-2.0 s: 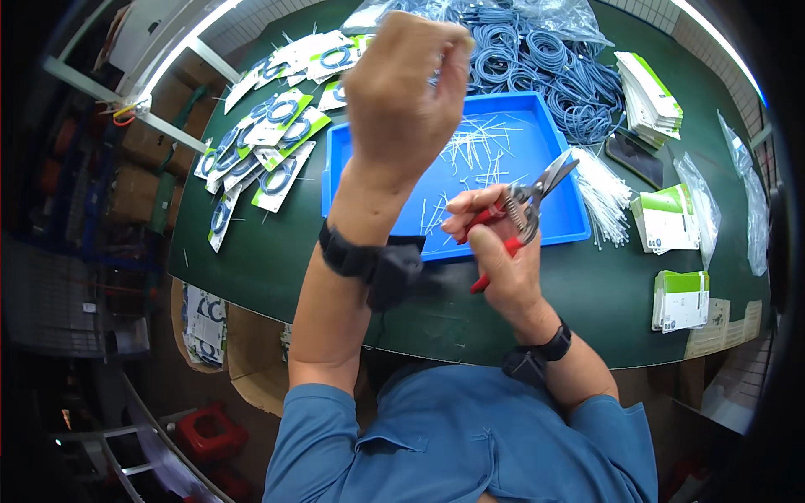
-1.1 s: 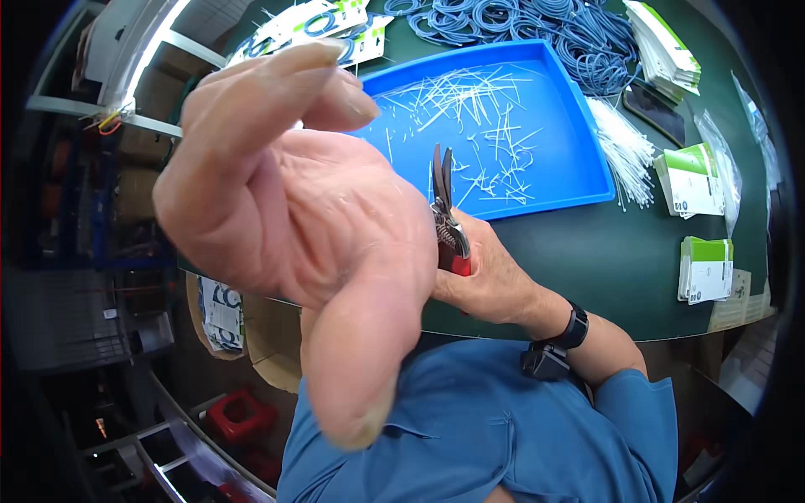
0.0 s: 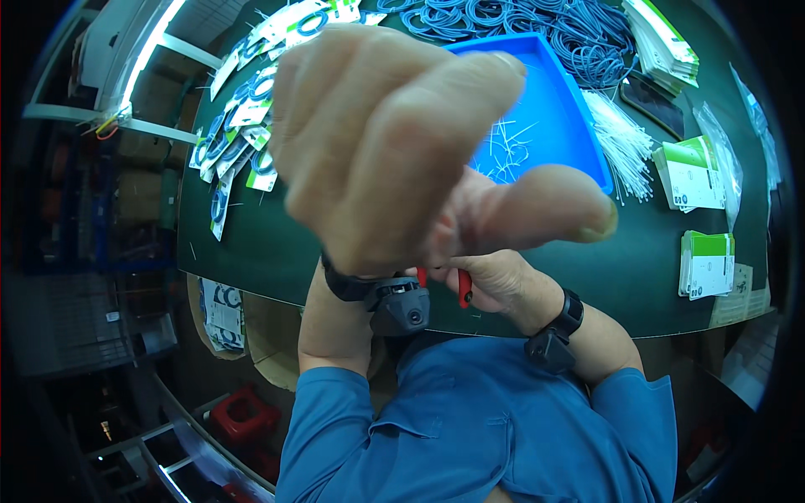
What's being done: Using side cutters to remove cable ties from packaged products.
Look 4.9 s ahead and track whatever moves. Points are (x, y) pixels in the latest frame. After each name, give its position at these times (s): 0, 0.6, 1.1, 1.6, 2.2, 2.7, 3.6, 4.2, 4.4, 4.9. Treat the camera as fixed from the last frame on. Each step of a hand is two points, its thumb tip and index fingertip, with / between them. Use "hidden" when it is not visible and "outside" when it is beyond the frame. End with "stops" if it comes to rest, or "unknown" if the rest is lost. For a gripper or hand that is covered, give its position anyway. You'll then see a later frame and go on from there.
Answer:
red-handled side cutters: (460, 279) (471, 290) (473, 287) (482, 294) (478, 287) (478, 237) (469, 228) (477, 222) stops
left hand: (579, 224)/(503, 50) (637, 215)/(558, 153) (637, 222)/(575, 150) (610, 232)/(600, 147) (618, 225)/(591, 119) (583, 167)/(552, 71) (573, 152)/(493, 30) (200, 15)/(302, 13) (177, 24)/(294, 11) (217, 8)/(290, 15)
right hand: (417, 246)/(399, 227) (447, 239)/(423, 226) (445, 239)/(419, 222) (447, 261)/(431, 231) (448, 248)/(419, 210) (427, 248)/(420, 223) (422, 268)/(416, 236) (425, 277)/(415, 237) (421, 283)/(411, 240) (426, 276)/(414, 235)

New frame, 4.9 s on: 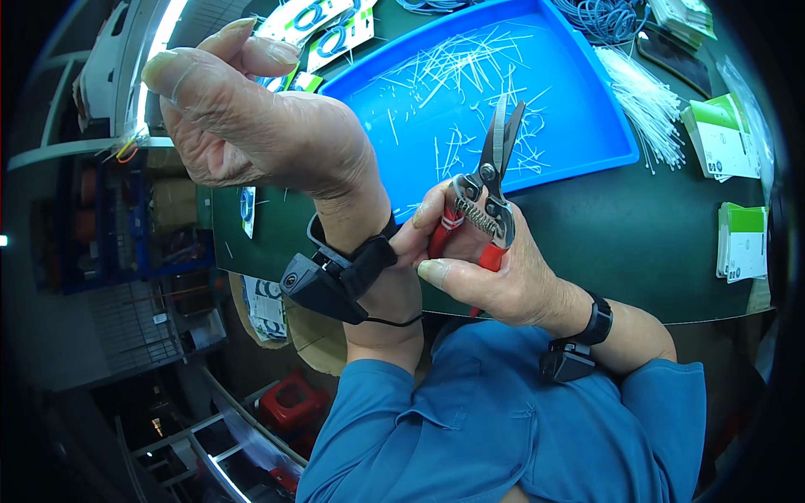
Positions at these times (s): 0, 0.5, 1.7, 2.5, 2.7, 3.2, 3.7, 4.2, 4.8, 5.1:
red-handled side cutters: (482, 205) (482, 212) (468, 187) (473, 169) (474, 169) (503, 188) (460, 166) (457, 139) (448, 172) (439, 180)
left hand: (143, 79)/(238, 38) outside/(281, 14) outside/(371, 118) (669, 269)/(645, 258) (643, 280)/(616, 277) (553, 59)/(523, 75) outside outside (418, 9)/(420, 7) outside/(379, 1)
right hand: (426, 268)/(413, 225) (416, 279)/(421, 215) (425, 252)/(426, 224) (442, 216)/(430, 205) (452, 203)/(441, 194) (476, 168)/(465, 160) (408, 190)/(417, 166) (395, 185)/(409, 156) (399, 190)/(405, 177) (389, 203)/(393, 191)

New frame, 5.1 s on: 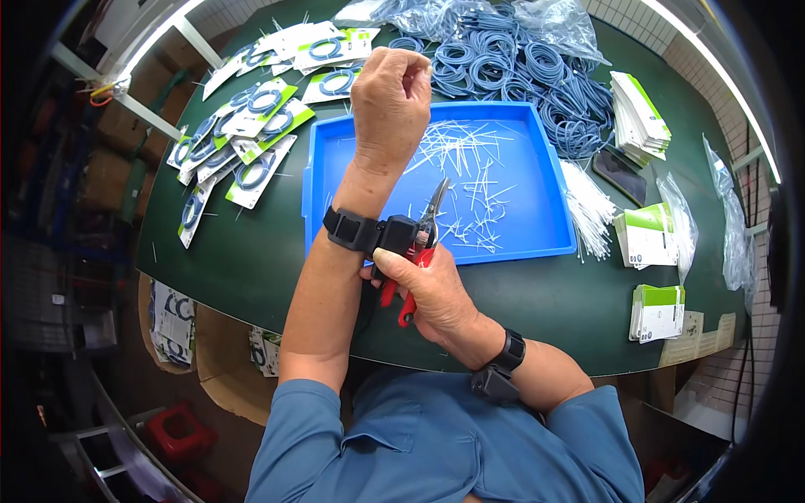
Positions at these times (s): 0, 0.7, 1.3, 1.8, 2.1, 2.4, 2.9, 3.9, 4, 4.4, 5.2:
red-handled side cutters: (423, 241) (414, 240) (428, 226) (416, 245) (484, 205) (529, 182) (502, 200) (513, 194) (529, 190) (503, 209) (493, 206)
blue cable on green-white card: (259, 107) (259, 107) (259, 107) (259, 107) (259, 107) (259, 107) (264, 102) (386, 116) (411, 121) (433, 179) (435, 175)
left hand: (430, 70)/(428, 73) (410, 79)/(406, 79) (411, 69)/(408, 68) (411, 85)/(402, 83) (354, 88)/(346, 86) (276, 119)/(270, 111) (282, 109)/(271, 96) (358, 94)/(370, 77) (389, 98)/(401, 82) (409, 138)/(427, 123) (412, 161)/(412, 133)
right hand: (377, 251)/(374, 242) (368, 265)/(384, 249) (371, 263)/(394, 228) (366, 280)/(389, 239) (436, 233)/(447, 198) (521, 180)/(496, 165) (479, 218)/(478, 182) (503, 225)/(501, 167) (513, 225)/(518, 166) (499, 249)/(515, 187) (485, 243)/(513, 182)

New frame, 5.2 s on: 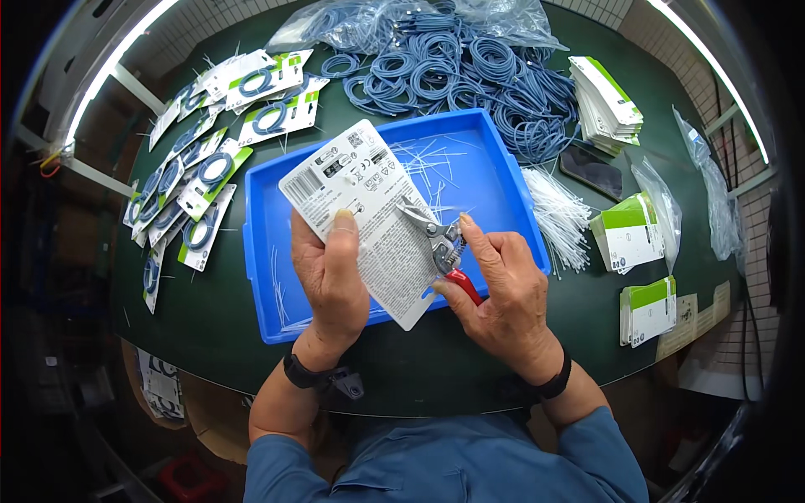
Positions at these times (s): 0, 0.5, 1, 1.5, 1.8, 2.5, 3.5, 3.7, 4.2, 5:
red-handled side cutters: (447, 245) (439, 256) (450, 240) (445, 242) (441, 247) (419, 276) (470, 242) (403, 302) (376, 303) (382, 287)
blue cable on green-white card: (372, 224) (379, 237) (407, 260) (411, 264) (401, 261) (371, 241) (332, 247) (281, 269) (271, 279) (284, 282)
left hand: (340, 216)/(338, 179) (357, 216)/(354, 181) (387, 220)/(398, 195) (398, 225)/(409, 199) (383, 215)/(394, 193) (348, 202)/(361, 185) (268, 182)/(312, 203) (271, 179)/(297, 232) (264, 180)/(297, 247) (294, 217)/(326, 250)
right hand: (443, 286)/(465, 216) (440, 292)/(455, 234) (450, 276)/(464, 219) (448, 280)/(461, 221) (441, 287)/(454, 227) (426, 315)/(426, 249) (463, 287)/(482, 210) (423, 340)/(417, 268) (406, 345)/(382, 269) (420, 324)/(386, 251)

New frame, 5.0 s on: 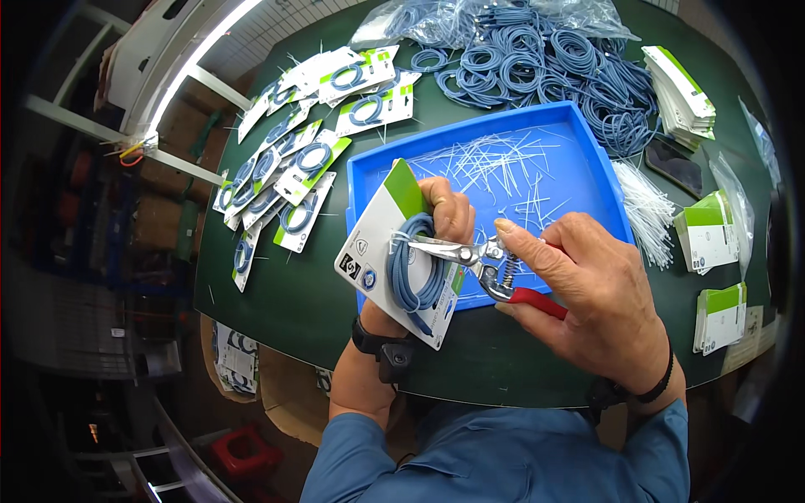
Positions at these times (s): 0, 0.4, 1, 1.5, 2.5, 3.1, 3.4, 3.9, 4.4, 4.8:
red-handled side cutters: (491, 264) (500, 254) (507, 255) (560, 233) (586, 179) (556, 191) (565, 189) (569, 187) (511, 230) (546, 243)
blue cable on green-white card: (401, 253) (407, 250) (409, 252) (491, 277) (358, 303) hidden hidden hidden hidden hidden
blue cable on green-white card: (311, 163) (311, 163) (311, 163) (311, 163) (311, 163) (311, 163) (314, 157) (300, 144) (363, 184) (454, 228)
left hand: (411, 193)/(438, 228) (414, 193)/(439, 221) (396, 175)/(440, 224) (473, 178)/(516, 242) (318, 220)/(375, 268) (246, 301)/(264, 305) (330, 172)/(313, 163) (315, 149)/(303, 137) (305, 161)/(323, 143) (407, 197)/(431, 178)
right hand: (521, 304)/(499, 227) (533, 287)/(505, 220) (542, 284)/(514, 220) (499, 267)/(527, 217) (554, 233)/(556, 185) (531, 237)/(526, 190) (542, 241)/(532, 180) (542, 239)/(531, 169) (511, 280)/(503, 199) (548, 282)/(552, 213)

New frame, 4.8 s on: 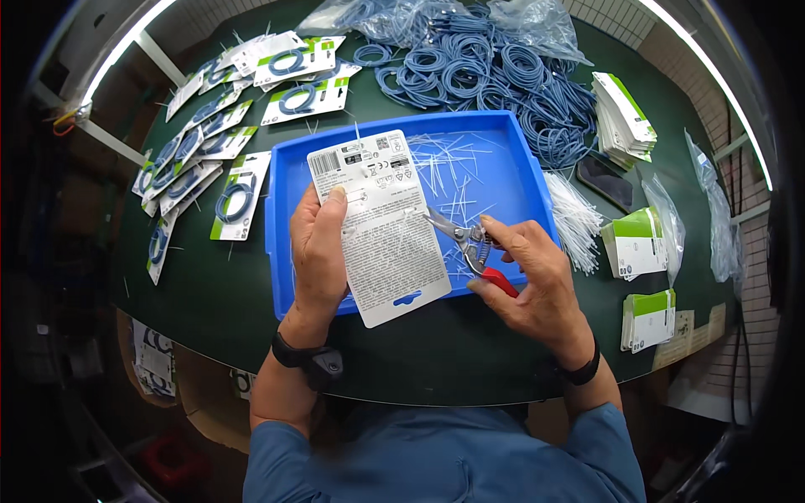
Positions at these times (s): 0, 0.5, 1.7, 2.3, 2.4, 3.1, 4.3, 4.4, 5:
red-handled side cutters: (474, 245) (455, 252) (426, 284) (420, 281) (421, 281) (451, 248) (453, 253) (415, 273) (381, 275)
blue cable on green-white card: (380, 226) (383, 236) (386, 246) (386, 247) (386, 247) (413, 261) (315, 268) (312, 270) (301, 274)
left hand: (335, 191)/(361, 173) (343, 209)/(364, 186) (356, 212)/(370, 194) (355, 217)/(368, 198) (355, 217)/(368, 198) (385, 231)/(399, 204) (308, 212)/(342, 219) (302, 219)/(338, 234) (306, 228)/(336, 249)
right hand: (475, 284)/(483, 217) (455, 292)/(466, 226) (433, 317)/(435, 255) (428, 314)/(430, 255) (429, 313)/(430, 256) (450, 284)/(466, 222) (456, 299)/(464, 218) (429, 319)/(426, 239) (401, 324)/(393, 246)

